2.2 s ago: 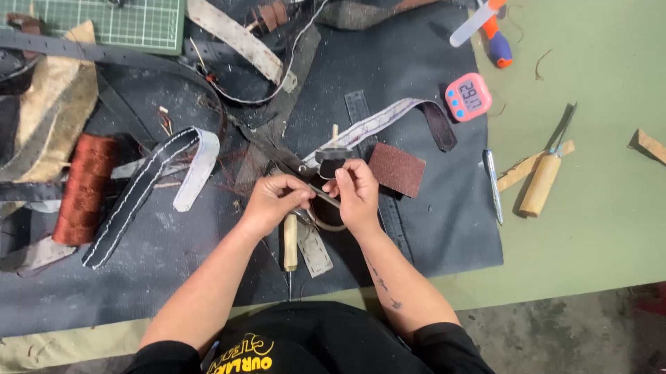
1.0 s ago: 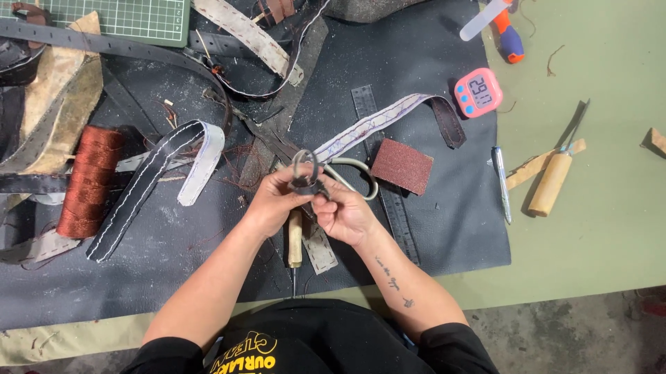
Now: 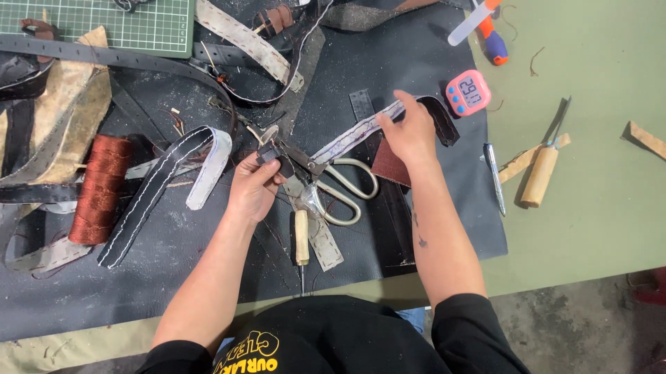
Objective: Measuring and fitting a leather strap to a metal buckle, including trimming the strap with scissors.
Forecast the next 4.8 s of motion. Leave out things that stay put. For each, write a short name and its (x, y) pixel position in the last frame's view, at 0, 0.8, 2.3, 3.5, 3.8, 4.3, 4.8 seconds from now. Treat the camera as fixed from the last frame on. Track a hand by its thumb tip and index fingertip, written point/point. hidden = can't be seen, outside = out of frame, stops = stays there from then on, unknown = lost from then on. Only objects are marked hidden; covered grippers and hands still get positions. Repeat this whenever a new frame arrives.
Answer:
metal buckle with black leather loop: (268, 144) (297, 176) (227, 139) (277, 150) (281, 150) (292, 154) (297, 154)
dark leather strap with white back and reddish stitching: (383, 116) (313, 132) (328, 197) (321, 203) (324, 204) (313, 203) (311, 201)
left hand: (279, 162)/(276, 161) (311, 196)/(307, 181) (230, 151)/(235, 145) (288, 165)/(286, 164) (292, 167)/(289, 167) (301, 170)/(298, 169) (303, 171)/(305, 165)
right hand: (380, 117)/(398, 95) (314, 130)/(308, 110) (369, 225)/(358, 207) (318, 171)/(326, 169) (315, 174)/(324, 172) (306, 183)/(319, 168) (308, 183)/(325, 162)

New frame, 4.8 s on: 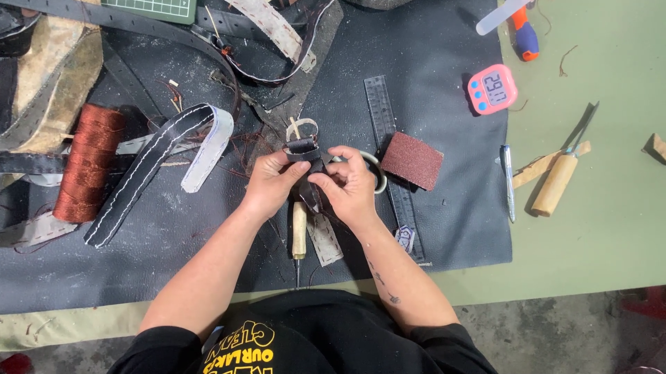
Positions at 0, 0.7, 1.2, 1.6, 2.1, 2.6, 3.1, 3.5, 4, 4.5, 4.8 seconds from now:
metal buckle with black leather loop: (303, 143) (302, 141) (296, 134) (310, 136) (327, 138) (340, 154) (345, 157) (346, 156) (345, 154) (284, 124) (245, 108)
dark leather strap with white back and reddish stitching: (314, 195) (315, 197) (314, 197) (111, 142) (311, 184) (329, 191) (327, 194) (329, 191) (329, 189) (265, 202) (244, 184)
left hand: (309, 162)/(310, 156) (306, 161)/(309, 160) (296, 156)/(300, 158) (31, 113)/(39, 96) (311, 157)/(312, 158) (318, 171)/(320, 172) (325, 169)/(328, 172) (325, 168)/(326, 169) (325, 168)/(326, 163) (269, 142)/(270, 140) (229, 128)/(232, 127)
right hand: (313, 176)/(333, 154) (315, 170)/(318, 168) (315, 174)/(319, 166) (372, 154)/(368, 151) (335, 170)/(332, 164) (330, 170)/(339, 168) (330, 168)/(335, 165) (331, 166)/(335, 164) (332, 168)/(336, 165) (307, 188)/(315, 167) (299, 191)/(305, 174)

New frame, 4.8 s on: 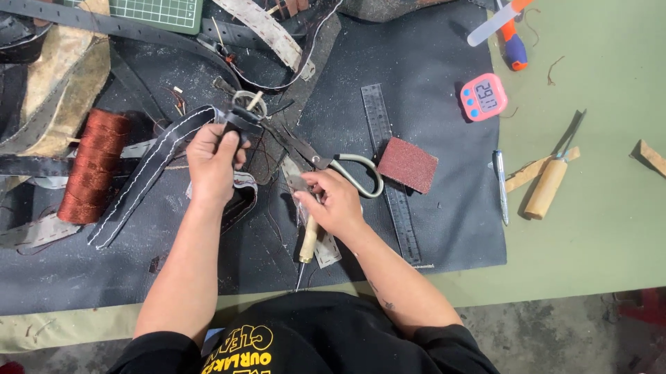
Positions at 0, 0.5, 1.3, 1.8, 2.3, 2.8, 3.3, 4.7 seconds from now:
metal buckle with black leather loop: (246, 113) (248, 114) (149, 88) (78, 94) (54, 94) (63, 94) (84, 90) (60, 92)
dark leather strap with white back and reddish stitching: (243, 187) (244, 186) (209, 182) (188, 188) (181, 194) (175, 195) (179, 191) (180, 195)
black leather strap with white stitching: (169, 137) (169, 137) (169, 137) (171, 132) (273, 123) (217, 69) (216, 19) (216, 19)
left hand: (230, 132)/(233, 132) (235, 132)/(237, 131) (148, 116)/(150, 118) (89, 123)/(94, 121) (69, 120)/(78, 123) (71, 120)/(85, 123) (89, 117)/(98, 121) (74, 119)/(87, 115)
right hand: (297, 194)/(303, 177) (472, 111)/(513, 79) (253, 148)/(255, 125) (232, 151)/(213, 136) (344, 65)/(343, 59) (216, 15)/(225, 28) (262, 169)/(264, 143) (241, 166)/(245, 167)

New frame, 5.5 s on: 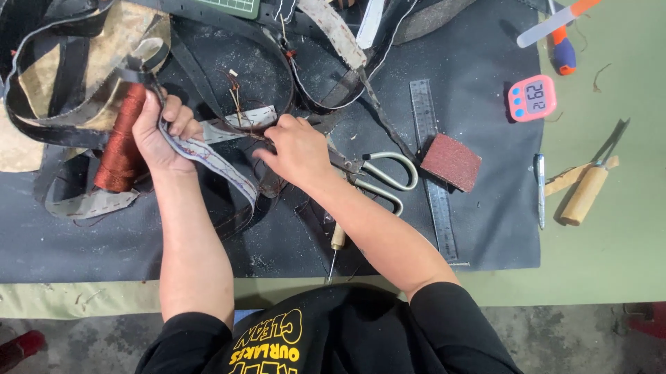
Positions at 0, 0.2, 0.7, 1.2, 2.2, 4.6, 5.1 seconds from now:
metal buckle with black leather loop: (144, 64) (149, 64) (147, 61) (221, 104) (313, 121) (317, 117) (321, 110)
dark leather strap with white back and reddish stitching: (233, 176) (233, 176) (236, 173) (253, 164) (309, 193) (306, 186) (303, 177)
needle with reddish-brown thread: (260, 140) (259, 147) (337, 151) (387, 152) (463, 170) (486, 162) (486, 162)
left hand: (150, 96)/(160, 99) (155, 94)/(165, 98) (160, 91)/(168, 95) (223, 122)/(228, 119) (308, 143)/(311, 140) (309, 132)/(309, 138) (310, 127)/(306, 131)
right hand: (262, 155)/(268, 140) (267, 148)/(267, 147) (403, 133)/(396, 134) (414, 143)/(408, 148) (453, 162)/(454, 157) outside unknown

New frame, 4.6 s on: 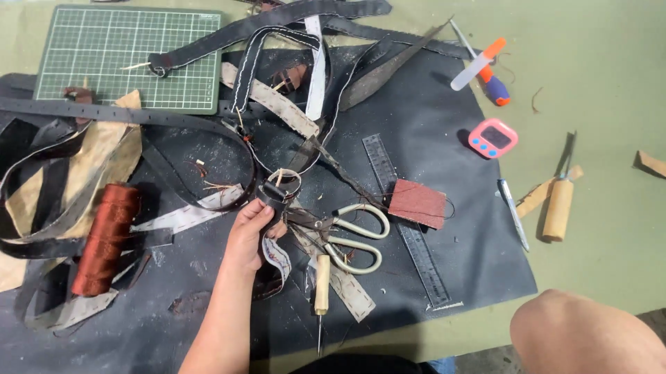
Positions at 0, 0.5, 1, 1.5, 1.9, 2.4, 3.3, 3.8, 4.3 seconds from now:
metal buckle with black leather loop: (278, 190) (283, 182) (280, 191) (318, 207) (275, 150) (229, 96) hidden hidden hidden
dark leather strap with white back and reddish stitching: (278, 258) (275, 248) (276, 261) (294, 267) (263, 227) (224, 199) hidden hidden (43, 163)
needle with reddish-brown thread: (418, 208) (418, 208) (418, 208) (419, 216) (345, 214) (344, 211) (476, 190) (506, 231) (535, 271)
left hand: (273, 205)/(274, 211) (275, 199)/(272, 204) (273, 209)/(267, 216) (305, 222)/(303, 225) (267, 173)/(264, 177) (218, 121)/(219, 127) unknown

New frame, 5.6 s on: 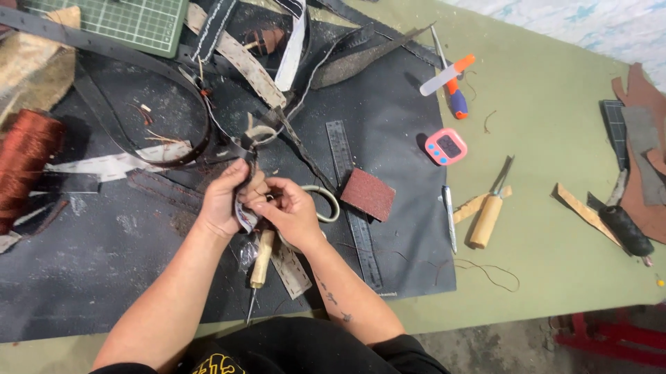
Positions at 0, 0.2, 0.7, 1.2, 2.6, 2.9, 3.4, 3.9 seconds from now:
metal buckle with black leather loop: (255, 140) (264, 149) (282, 163) (277, 157) (249, 139) (279, 157) (295, 170) (299, 169)
dark leather strap with white back and reddish stitching: (245, 216) (248, 218) (255, 222) (254, 224) (249, 217) (216, 212) (218, 212) (221, 216)
needle with reddish-brown thread: (458, 262) (450, 260) (447, 261) stops
left hand: (248, 165)/(248, 173) (255, 170)/(254, 176) (272, 178)/(272, 183) (267, 176)/(266, 182) (248, 161)/(248, 169) (265, 174)/(271, 177) (278, 182)/(282, 182) (284, 190)/(290, 188)
right hand: (254, 206)/(265, 179) (272, 191)/(274, 179) (280, 188)/(280, 186) (287, 184)/(286, 182) (311, 180)/(312, 188) (337, 190)/(331, 194) (283, 187)/(281, 191) (291, 183)/(295, 198)

